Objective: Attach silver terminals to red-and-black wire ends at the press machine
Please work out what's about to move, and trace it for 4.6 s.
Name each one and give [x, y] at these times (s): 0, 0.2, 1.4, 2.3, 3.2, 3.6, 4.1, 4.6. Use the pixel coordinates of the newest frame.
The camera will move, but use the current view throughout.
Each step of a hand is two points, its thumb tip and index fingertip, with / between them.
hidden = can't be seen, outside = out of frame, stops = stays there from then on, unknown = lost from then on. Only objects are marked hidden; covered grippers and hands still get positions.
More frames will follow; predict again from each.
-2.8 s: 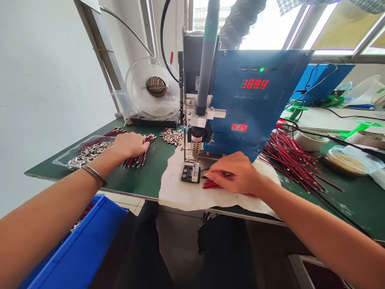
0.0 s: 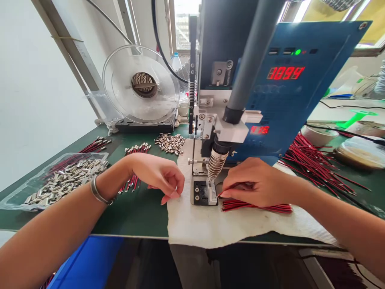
small silver terminal: [181, 197] [179, 196] [203, 183] [207, 183] stops
red-and-black wire: [236, 189] [236, 191] [236, 179] stops
left hand: [183, 201]/[172, 199] [182, 202]/[173, 199] [201, 194]/[201, 189] [211, 190]/[198, 191] [208, 189]/[198, 189] [204, 189]/[201, 189] stops
right hand: [219, 193]/[224, 201] [221, 201]/[230, 211] [220, 180]/[223, 186] stops

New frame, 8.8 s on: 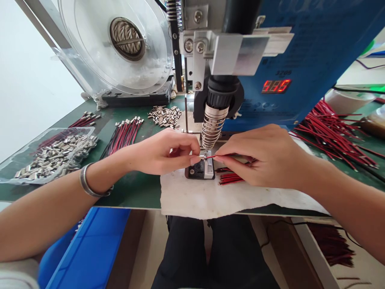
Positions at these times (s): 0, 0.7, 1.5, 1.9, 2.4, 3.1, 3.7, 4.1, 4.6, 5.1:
left hand: [196, 159]/[191, 165] [196, 158]/[191, 168] [198, 161]/[192, 170] [197, 160]/[191, 169] [190, 133]/[161, 139] [189, 135]/[167, 138] [188, 134]/[170, 140] [188, 134]/[170, 141] [188, 134]/[171, 141] [189, 133]/[168, 139]

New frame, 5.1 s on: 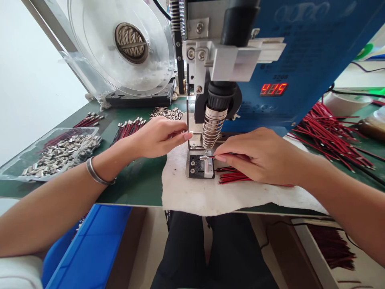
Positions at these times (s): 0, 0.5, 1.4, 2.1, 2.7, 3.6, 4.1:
small silver terminal: [203, 157] [203, 158] [204, 158] [203, 158] [203, 157] [198, 172] [167, 160]
red-and-black wire: [234, 155] [234, 156] [234, 156] [234, 156] [233, 156] [252, 179] [189, 197]
left hand: [190, 134]/[170, 139] [191, 134]/[169, 138] [195, 135]/[170, 139] [192, 134]/[170, 139] [189, 134]/[169, 139] [191, 167]/[171, 180] [209, 213]/[205, 238]
right hand: [218, 155]/[218, 166] [219, 156]/[219, 169] [219, 157]/[219, 169] [219, 157]/[219, 169] [219, 157]/[220, 169] [226, 178]/[221, 192] [195, 205]/[186, 194]

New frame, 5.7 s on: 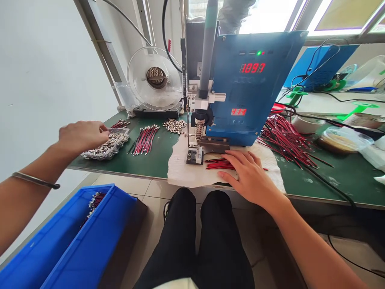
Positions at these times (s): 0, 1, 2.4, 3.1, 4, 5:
small silver terminal: hidden [160, 134] [194, 147] [196, 147] stops
left hand: [120, 134]/[109, 136] [158, 133]/[158, 137] [191, 149]/[192, 152] stops

